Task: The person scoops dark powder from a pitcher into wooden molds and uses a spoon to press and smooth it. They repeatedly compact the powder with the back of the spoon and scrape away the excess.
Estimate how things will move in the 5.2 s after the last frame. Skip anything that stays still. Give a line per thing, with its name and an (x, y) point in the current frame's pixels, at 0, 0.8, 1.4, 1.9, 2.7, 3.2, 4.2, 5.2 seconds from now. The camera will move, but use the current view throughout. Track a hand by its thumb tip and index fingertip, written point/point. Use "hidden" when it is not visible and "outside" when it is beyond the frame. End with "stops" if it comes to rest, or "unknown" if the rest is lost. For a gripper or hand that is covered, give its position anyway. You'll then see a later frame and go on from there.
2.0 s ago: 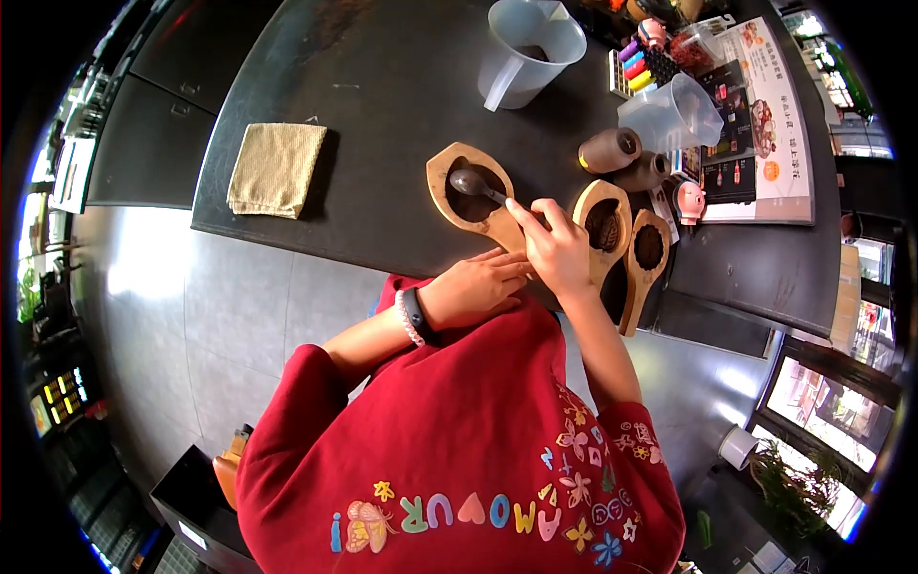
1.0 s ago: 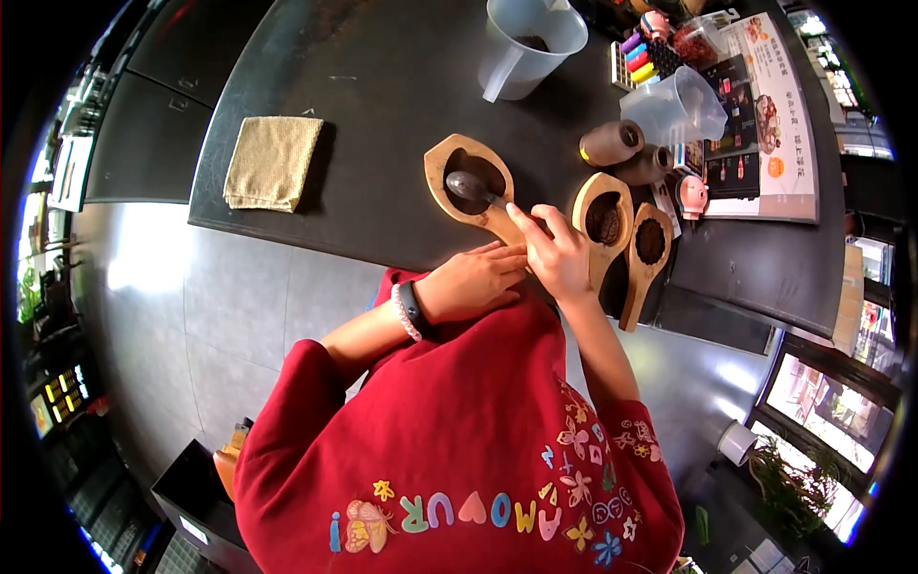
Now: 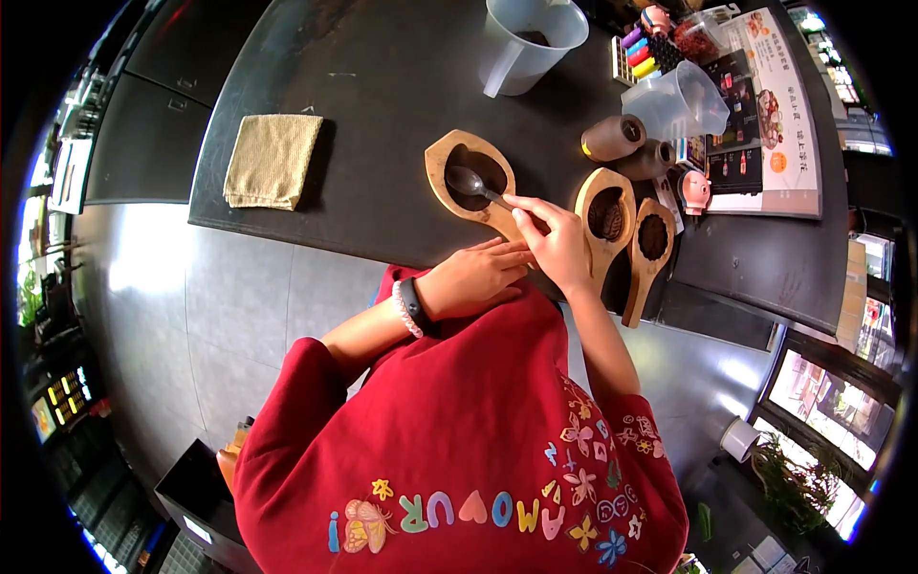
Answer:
metal spoon: (482, 189) (482, 201) (490, 207) (490, 183) (488, 185) (489, 196) (515, 170) (509, 216)
wooden mold with peach-shaped cavity: (479, 188) (479, 187) (480, 187) (481, 189) (480, 188) (481, 188) (448, 166) (485, 216)
left hand: (517, 296)/(524, 274) (515, 297)/(520, 278) (517, 294)/(526, 275) (517, 295)/(526, 278) (517, 294)/(524, 276) (515, 295)/(530, 273) (438, 273)/(432, 269) (429, 222)/(437, 193)
right hand: (518, 212)/(509, 196) (516, 226)/(508, 210) (529, 222)/(519, 209) (525, 204)/(517, 190) (521, 206)/(514, 191) (526, 213)/(517, 200) (543, 197)/(541, 180) (540, 235)/(538, 220)

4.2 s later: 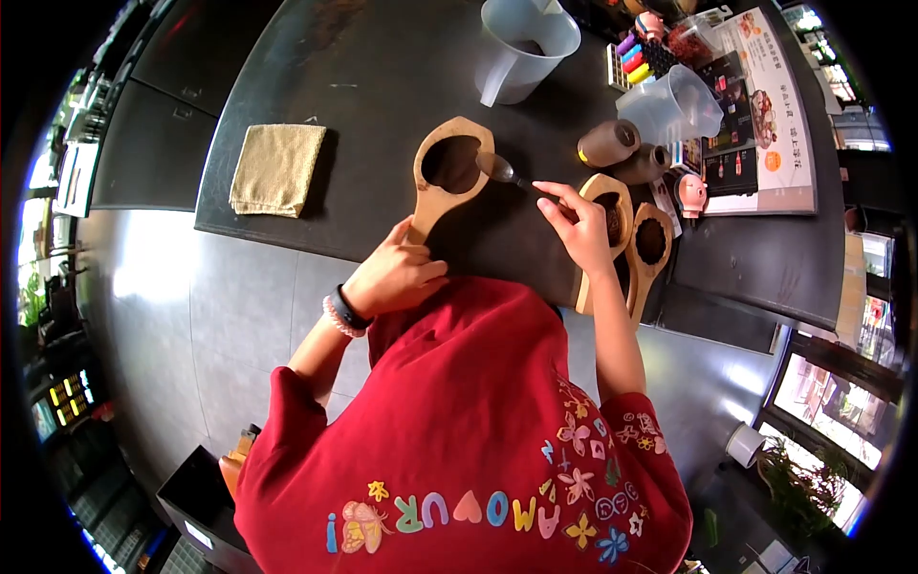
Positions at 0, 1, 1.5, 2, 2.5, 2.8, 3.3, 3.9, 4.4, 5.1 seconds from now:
metal spoon: (512, 177) (507, 222) (505, 223) (508, 221) (507, 222) (507, 218) (519, 229) (512, 242) (508, 244) (517, 238)
wooden mold with peach-shaped cavity: (448, 174) (484, 222) stops
left hand: (438, 279)/(432, 275) (429, 229)/(437, 200) (428, 229)/(431, 199) unknown
right hand: (540, 203)/(538, 186) (537, 240)/(535, 225) (537, 240)/(532, 228) (538, 238)/(534, 224) (538, 239)/(534, 227) (539, 235)/(536, 221) (552, 248)/(549, 235) (547, 258)/(544, 243) (540, 260)/(534, 247) (551, 252)/(546, 236)

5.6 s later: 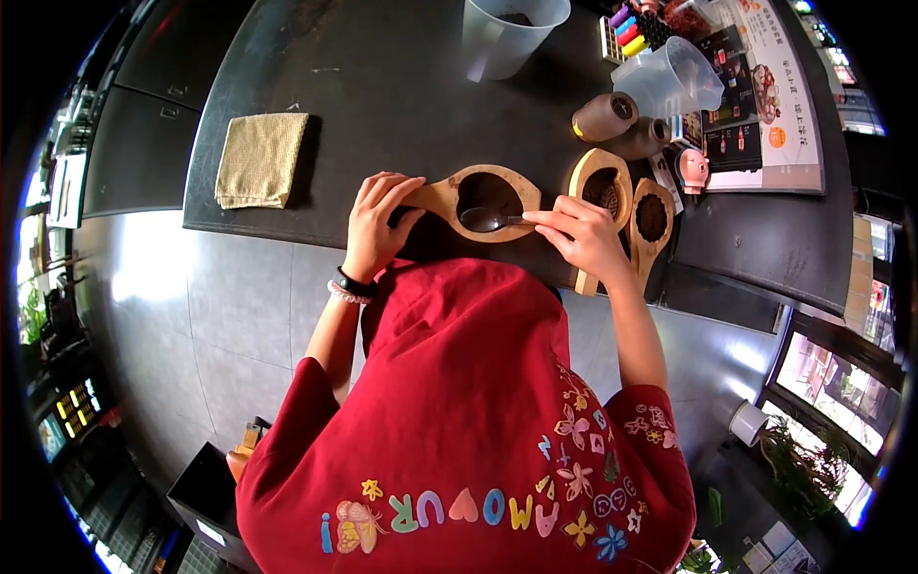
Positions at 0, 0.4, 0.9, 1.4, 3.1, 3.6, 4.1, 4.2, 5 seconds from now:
metal spoon: (503, 220) (506, 209) (516, 197) (508, 204) (508, 203) (510, 195) (513, 192) (514, 192) (518, 201)
right hand: (540, 228)/(530, 216) (541, 222)/(535, 206) (551, 215)/(545, 200) (542, 219)/(536, 203) (540, 220)/(536, 206) (541, 214)/(538, 199) (545, 210)/(541, 197) (546, 208)/(541, 195) (545, 226)/(543, 211)

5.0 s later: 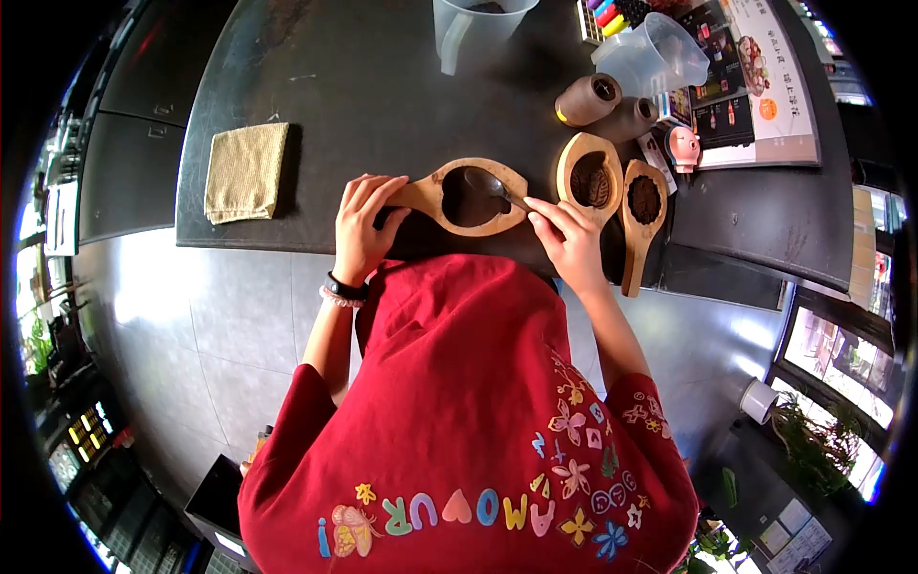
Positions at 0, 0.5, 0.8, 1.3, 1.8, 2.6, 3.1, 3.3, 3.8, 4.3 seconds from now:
metal spoon: (503, 192) (497, 200) (494, 186) (503, 174) (500, 177) (499, 165) (503, 178) (504, 175) (505, 169) (507, 163)
left hand: (402, 210)/(405, 178) (404, 209)/(402, 178) (408, 214)/(400, 189) (409, 219)/(401, 192) (410, 221)/(400, 194) (409, 222)/(400, 193) (415, 221)/(398, 201) (416, 220)/(400, 200) (398, 227)/(386, 209) (444, 266)/(429, 248)
right hand: (533, 216)/(530, 200) (531, 224)/(527, 208) (527, 214)/(524, 197) (532, 195)/(529, 180) (537, 200)/(532, 186) (530, 204)/(529, 186) (520, 200)/(518, 182) (497, 218)/(500, 197) (512, 210)/(512, 192) (529, 196)/(530, 182)

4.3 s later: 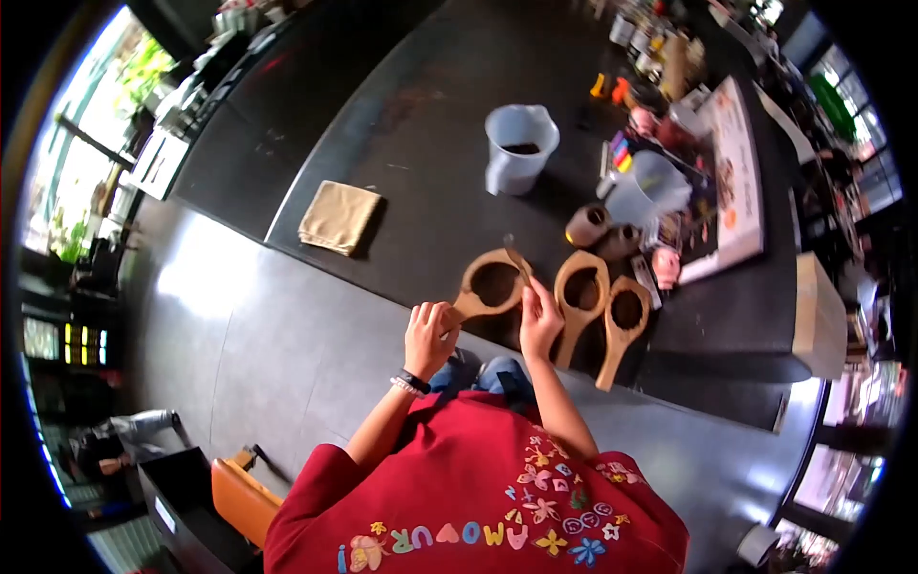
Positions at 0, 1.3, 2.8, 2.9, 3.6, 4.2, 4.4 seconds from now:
metal spoon: (518, 263) (483, 268) (477, 268) (482, 271) (493, 269) stops
left hand: (456, 326)/(449, 308) (451, 289)/(441, 248) (447, 286)/(441, 265) stops
right hand: (529, 289)/(532, 280) (497, 291)/(499, 278) (491, 291)/(493, 280) (498, 293)/(499, 281) (510, 290)/(509, 279) (514, 290)/(514, 278) (516, 287)/(517, 276)

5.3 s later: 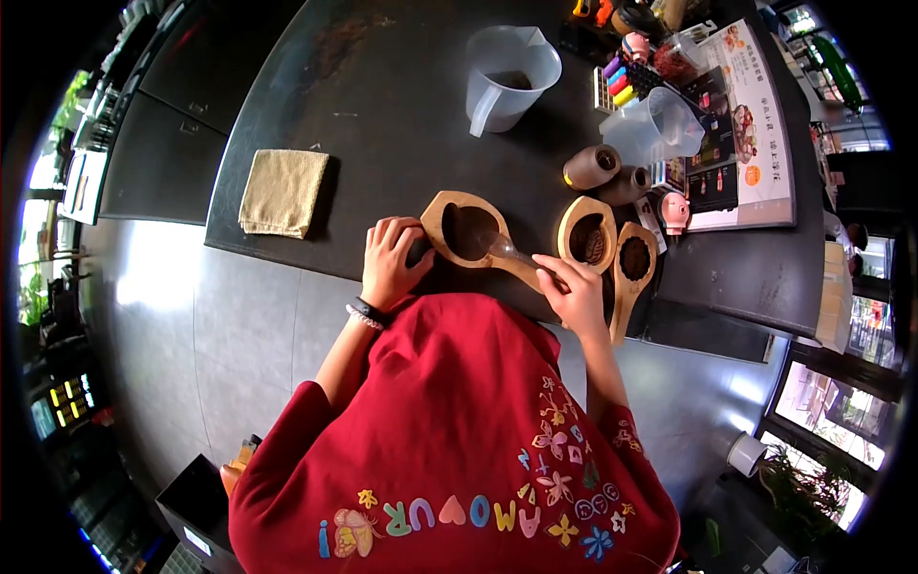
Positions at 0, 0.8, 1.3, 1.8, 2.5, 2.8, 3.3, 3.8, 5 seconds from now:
metal spoon: (516, 255) (532, 268) (528, 250) (490, 234) (461, 220) (480, 233) (478, 230) (474, 229) (466, 229)
right hand: (541, 271)/(538, 257) (558, 285)/(558, 274) (555, 270)/(553, 260) (520, 249)/(516, 241) (503, 238)/(486, 228) (521, 253)/(507, 243) (517, 249)/(503, 241) (510, 249)/(500, 240) (501, 252)/(491, 242)

